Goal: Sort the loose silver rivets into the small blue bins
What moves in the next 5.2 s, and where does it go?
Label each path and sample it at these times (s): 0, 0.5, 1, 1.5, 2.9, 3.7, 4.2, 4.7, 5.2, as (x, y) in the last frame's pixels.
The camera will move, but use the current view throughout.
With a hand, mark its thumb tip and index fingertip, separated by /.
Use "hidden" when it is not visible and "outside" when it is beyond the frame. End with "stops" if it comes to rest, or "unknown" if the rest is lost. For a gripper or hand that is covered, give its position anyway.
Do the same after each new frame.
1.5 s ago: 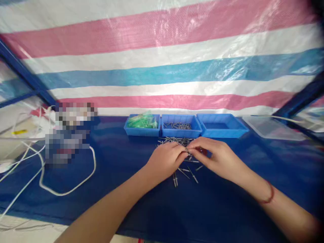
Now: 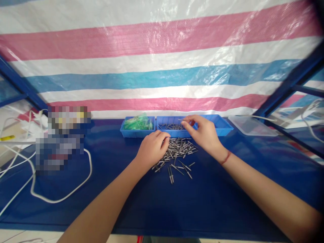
left hand: (168, 139)/(170, 139) (182, 159)/(181, 159) (190, 159)/(182, 160) (189, 154)/(186, 160) (174, 149)/(176, 148) (179, 141)/(179, 142) (181, 141)/(181, 138) (180, 140)/(180, 143) (166, 147)/(171, 149)
right hand: (182, 123)/(183, 122) (197, 168)/(193, 170) (189, 156)/(185, 160) (188, 150)/(188, 150) (189, 140)/(186, 143) (181, 144)/(180, 151) (182, 145)/(180, 144) (185, 142)/(185, 144) (188, 130)/(186, 130)

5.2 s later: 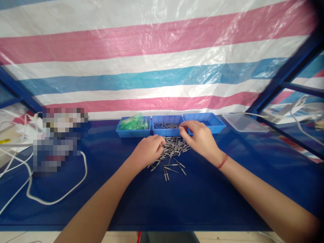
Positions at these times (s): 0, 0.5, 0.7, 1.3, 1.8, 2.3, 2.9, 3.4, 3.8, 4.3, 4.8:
silver rivet: hidden hidden hidden hidden hidden hidden (173, 143) (176, 137) (176, 137) (176, 137) (177, 126)
left hand: (160, 146)/(165, 147) (164, 150)/(163, 151) (164, 152)/(162, 148) (162, 151)/(156, 151) (163, 153)/(161, 154) (164, 145)/(164, 148) (170, 143)/(167, 129) (173, 140)/(173, 131) (174, 138)/(172, 128) (174, 140)/(174, 130) (159, 140)/(163, 140)
right hand: (181, 129)/(179, 129) (180, 141)/(178, 145) (180, 143)/(178, 147) (178, 147)/(176, 150) (175, 149)/(174, 153) (175, 149)/(174, 154) (177, 146)/(177, 153) (175, 141)/(174, 150) (178, 140)/(178, 144) (181, 141)/(182, 141) (179, 127)/(178, 127)

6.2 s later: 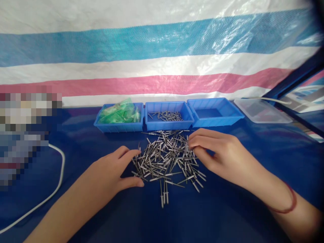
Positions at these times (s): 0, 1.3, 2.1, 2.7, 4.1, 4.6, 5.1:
pile of loose silver rivets: (167, 157) (167, 157) (167, 157) (167, 157) (170, 157) (172, 162) (172, 162)
left hand: (141, 180)/(140, 154) (152, 162)/(154, 156) (161, 175)/(163, 174) (159, 174)/(164, 166) (172, 165)/(169, 141) (174, 148)/(174, 140) (168, 143)/(166, 142)
right hand: (197, 147)/(192, 154) (189, 158)/(189, 164) (166, 182)/(164, 182) (175, 182)/(176, 178) (176, 156)/(172, 162) (182, 142)/(174, 145) (173, 151)/(168, 150)

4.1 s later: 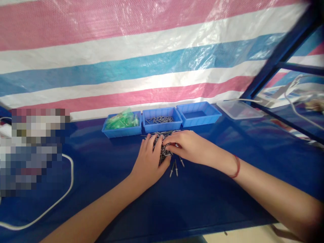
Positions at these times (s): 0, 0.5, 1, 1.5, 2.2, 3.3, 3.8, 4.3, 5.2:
left hand: (167, 156)/(164, 138) (167, 141)/(167, 136) (160, 135)/(159, 135) (161, 138)/(163, 137) (146, 128)/(146, 128) (165, 143)/(165, 144) (164, 142)/(164, 140) (159, 138)/(160, 138) (162, 148)/(170, 144)
right hand: (168, 146)/(166, 152) (170, 134)/(166, 138) (163, 140)/(161, 141) (163, 141)/(162, 146) (193, 111)/(191, 109) (166, 139)/(166, 141) (167, 136)/(168, 140) (168, 136)/(166, 136) (185, 117)/(185, 119)

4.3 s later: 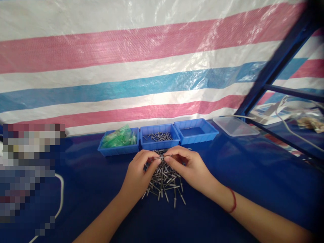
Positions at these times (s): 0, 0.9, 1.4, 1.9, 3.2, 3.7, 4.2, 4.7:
silver rivet: hidden hidden hidden (163, 159) (180, 133) hidden hidden hidden
left hand: (158, 161)/(159, 161) (161, 172)/(170, 168) (158, 166)/(161, 164) (158, 162)/(160, 159) (158, 164)/(161, 158) (161, 175)/(162, 177) (156, 163)/(157, 164) (160, 164)/(162, 162)
right hand: (167, 160)/(165, 160) (184, 139)/(184, 140) (170, 159)/(172, 167) (164, 162)/(164, 164) (185, 137)/(183, 139) (178, 147)/(176, 149) (165, 163)/(166, 164) (167, 161)/(167, 164)

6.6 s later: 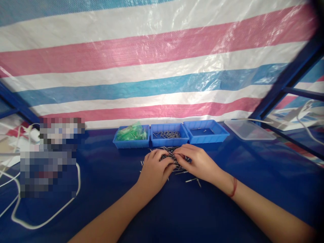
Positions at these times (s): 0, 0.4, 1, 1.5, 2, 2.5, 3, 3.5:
left hand: (174, 166)/(175, 164) (172, 160)/(175, 160) (173, 159)/(173, 158) (172, 159)/(172, 159) (170, 157)/(170, 154) (181, 176)/(185, 172) (179, 171)/(179, 171) (169, 156)/(171, 156)
right hand: (177, 157)/(174, 158) (175, 164)/(173, 165) (176, 156)/(174, 156) (177, 154)/(177, 155) (178, 153)/(177, 157) (196, 133)/(197, 126) (180, 161)/(177, 163) (172, 164)/(172, 168)

